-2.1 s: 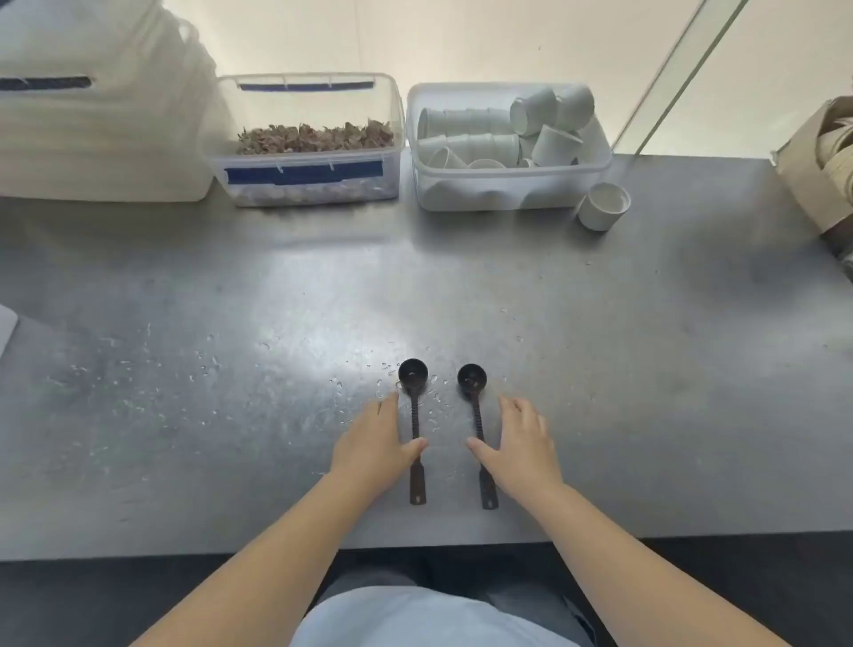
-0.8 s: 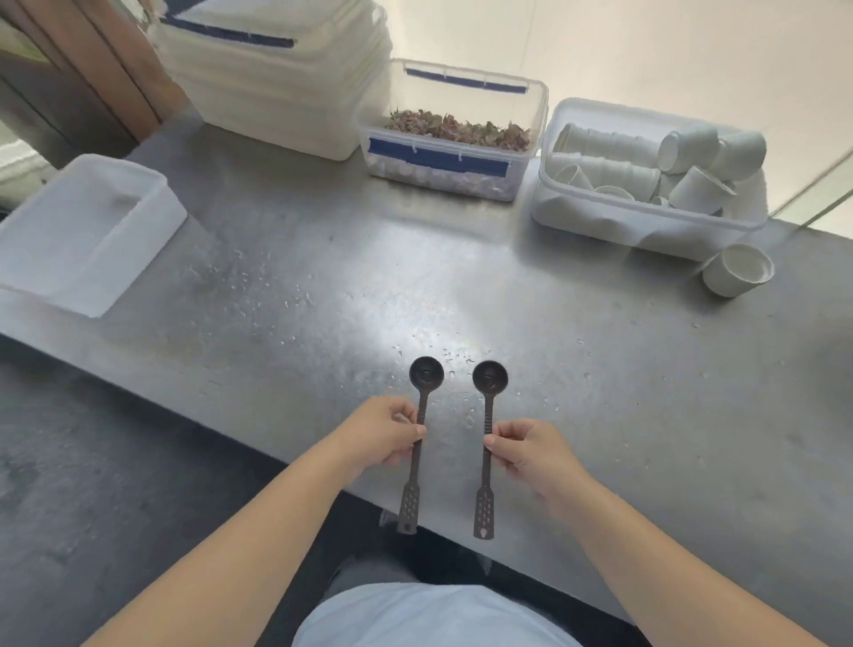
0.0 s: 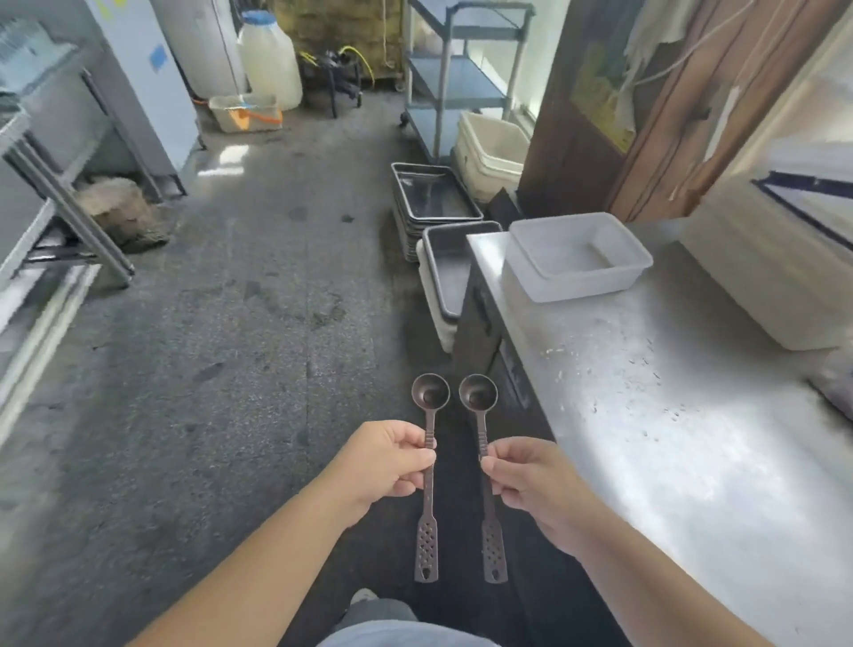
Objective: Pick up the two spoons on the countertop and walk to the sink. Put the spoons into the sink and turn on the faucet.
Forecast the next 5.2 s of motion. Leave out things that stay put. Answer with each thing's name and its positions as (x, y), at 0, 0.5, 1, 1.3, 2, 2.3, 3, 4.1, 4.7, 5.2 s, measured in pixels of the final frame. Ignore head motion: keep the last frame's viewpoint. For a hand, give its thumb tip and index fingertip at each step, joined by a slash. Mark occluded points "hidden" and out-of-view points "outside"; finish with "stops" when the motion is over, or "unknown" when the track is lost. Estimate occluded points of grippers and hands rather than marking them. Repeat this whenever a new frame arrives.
dark long-handled measuring spoon: (429, 474) (130, 451) outside outside outside outside outside stops
dark long-handled measuring spoon: (485, 475) (143, 412) outside outside outside outside outside outside outside outside
left hand: (431, 459)/(436, 452) (116, 435)/(120, 427) outside outside outside outside outside outside outside outside
right hand: (481, 464)/(491, 481) (179, 412)/(175, 414) outside outside outside outside outside outside outside unknown

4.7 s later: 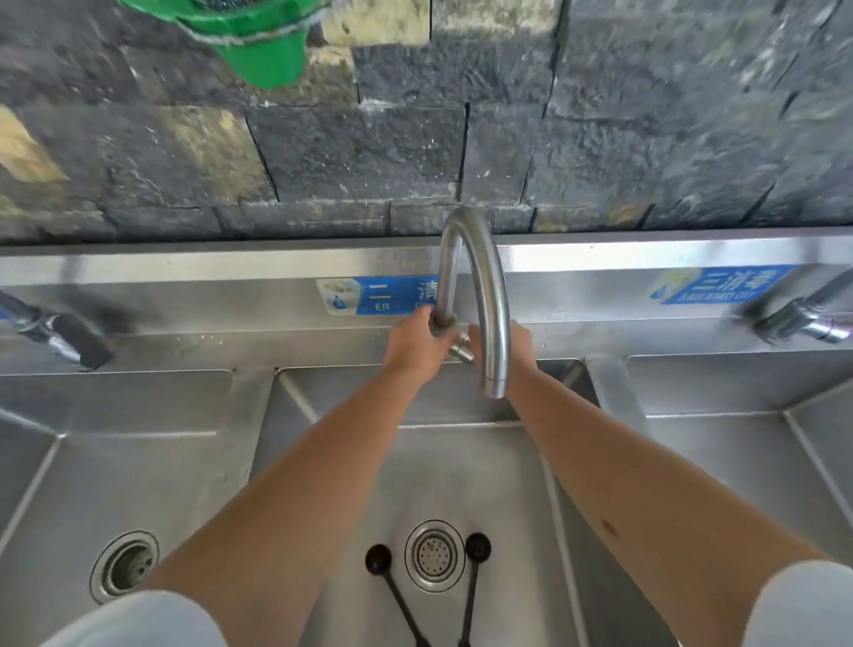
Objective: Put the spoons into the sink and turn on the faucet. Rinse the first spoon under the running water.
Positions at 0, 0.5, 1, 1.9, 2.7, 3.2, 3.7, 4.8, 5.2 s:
dark long-handled measuring spoon: (472, 592) (472, 592) (472, 592) (471, 608) (479, 622) outside outside (515, 571) (404, 554)
left hand: (453, 329)/(441, 316) (447, 324)/(447, 320) (451, 324)/(442, 306) (468, 572)/(482, 582) (470, 605)/(476, 604) (484, 578)/(478, 556) (491, 567)/(485, 541) (427, 519)/(429, 476) (328, 506)/(332, 466)

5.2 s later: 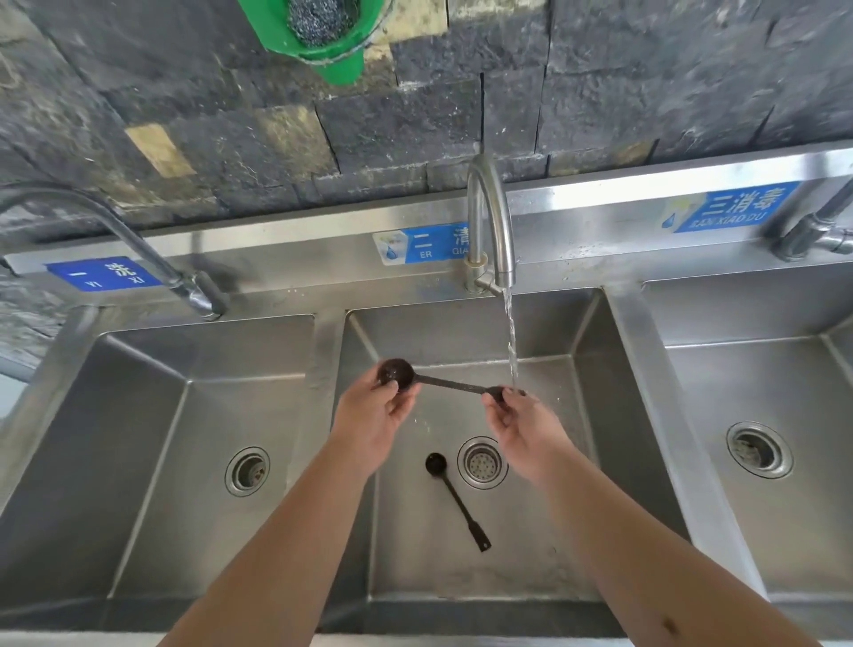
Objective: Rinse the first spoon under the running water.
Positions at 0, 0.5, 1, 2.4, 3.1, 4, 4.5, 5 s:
dark long-handled measuring spoon: (449, 384) (550, 395) (584, 419) (547, 385) (592, 434) (633, 464) (802, 458) (733, 483)
left hand: (397, 387)/(397, 362) (488, 392)/(495, 364) (518, 382)/(519, 370) (470, 364)/(473, 354) (539, 408)/(543, 409) (633, 469)/(651, 456) (813, 457)/(824, 450) (737, 492)/(743, 481)
right hand: (499, 394)/(496, 392) (616, 410)/(606, 412) (646, 451)/(648, 434) (613, 409)/(618, 394) (644, 468)/(639, 463) (647, 515)/(637, 493) (820, 481)/(808, 473) (737, 497)/(735, 505)

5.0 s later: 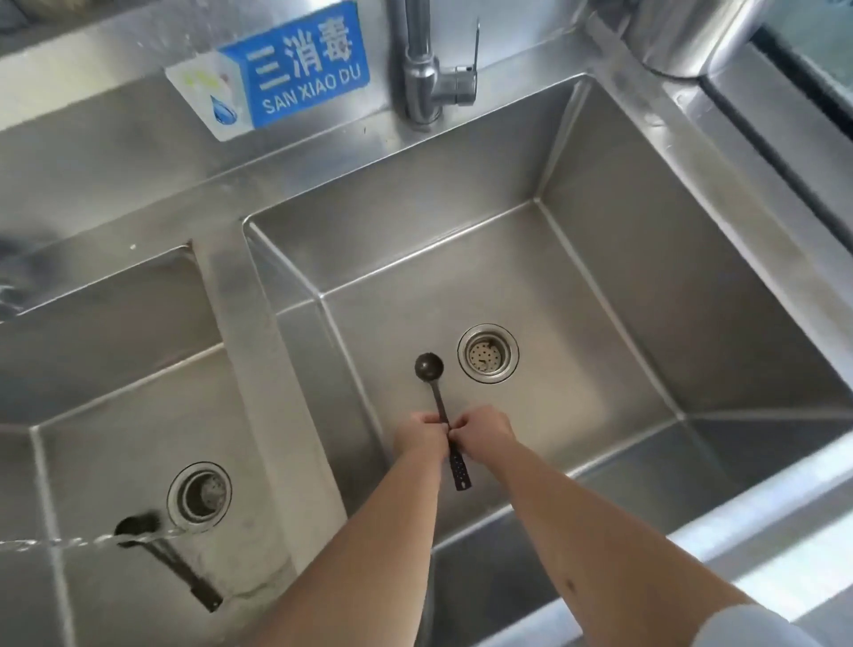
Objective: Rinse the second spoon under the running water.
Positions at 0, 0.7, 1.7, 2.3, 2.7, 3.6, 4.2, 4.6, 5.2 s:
dark long-handled measuring spoon: (169, 559) (169, 559) (169, 559) (166, 567) (147, 588) (127, 615) (116, 561) outside outside
dark long-handled measuring spoon: (444, 420) (434, 418) hidden hidden hidden (265, 480) stops
left hand: (445, 431)/(450, 416) (444, 374)/(423, 372) (37, 636)/(34, 571) (143, 577)/(162, 546) (128, 583)/(141, 551) (90, 566)/(64, 548) (38, 565)/(43, 540) outside outside
right hand: (450, 434)/(448, 444) (443, 402)/(453, 376) outside/(75, 544) (164, 571)/(168, 570) (136, 598)/(128, 605) outside (156, 569)/(158, 563) (63, 526)/(68, 522) outside

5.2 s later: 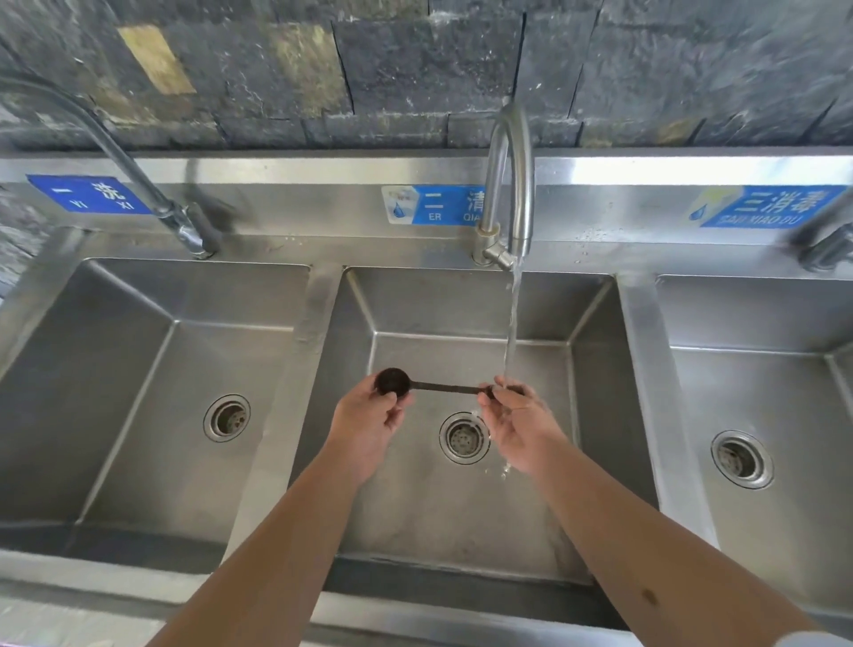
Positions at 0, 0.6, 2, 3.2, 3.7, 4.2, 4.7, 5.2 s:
dark long-handled measuring spoon: (444, 388) (557, 407) (456, 377) (583, 398) (587, 446) (647, 464) (808, 503) (735, 515)
left hand: (394, 404)/(395, 376) (508, 413)/(512, 390) (393, 379)/(390, 356) (510, 396)/(525, 372) (579, 434)/(591, 438) (650, 452)/(667, 448) (814, 502)/(816, 493) (740, 512)/(740, 507)
right hand: (488, 392)/(498, 384) (609, 423)/(609, 419) (508, 392)/(511, 378) (643, 421)/(652, 413) (637, 500)/(591, 469) (661, 499)/(648, 493) (810, 518)/(818, 527) (743, 528)/(748, 536)

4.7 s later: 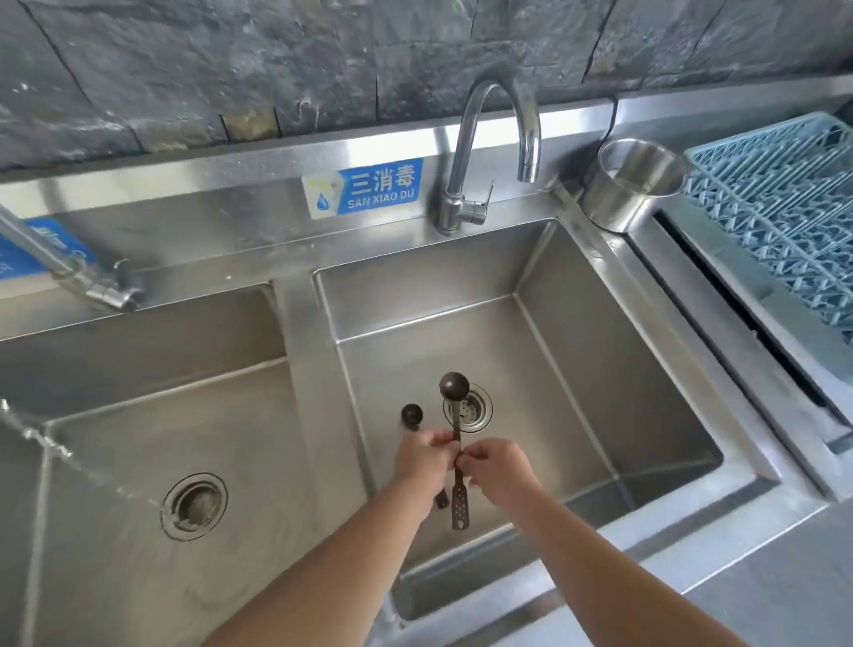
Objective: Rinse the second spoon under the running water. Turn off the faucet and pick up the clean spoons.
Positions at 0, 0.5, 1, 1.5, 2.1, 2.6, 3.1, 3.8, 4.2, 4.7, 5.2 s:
dark long-handled measuring spoon: (457, 450) (461, 464) (460, 464) (450, 465) stops
steel faucet lever handle: (127, 293) (127, 293) (127, 293) (127, 293) (127, 293) (127, 293) (114, 296) (102, 287) (103, 289) (96, 296) (96, 296)
left hand: (457, 448)/(460, 438) (459, 462)/(461, 457) (449, 470)/(449, 471) (351, 453)/(339, 403) (66, 521)/(44, 454) (38, 423)/(40, 364) (64, 330)/(49, 261) (21, 336)/(51, 258) (27, 349)/(54, 269) (75, 441)/(77, 379) (205, 532)/(215, 448)
right hand: (461, 462)/(460, 472) (468, 474)/(470, 481) (467, 477)/(476, 487) (391, 453)/(390, 431) (79, 527)/(92, 471) (49, 424)/(78, 407) (77, 318)/(105, 280) (118, 344)/(99, 343) (122, 340)/(112, 294) (104, 453)/(108, 399) (231, 549)/(277, 461)

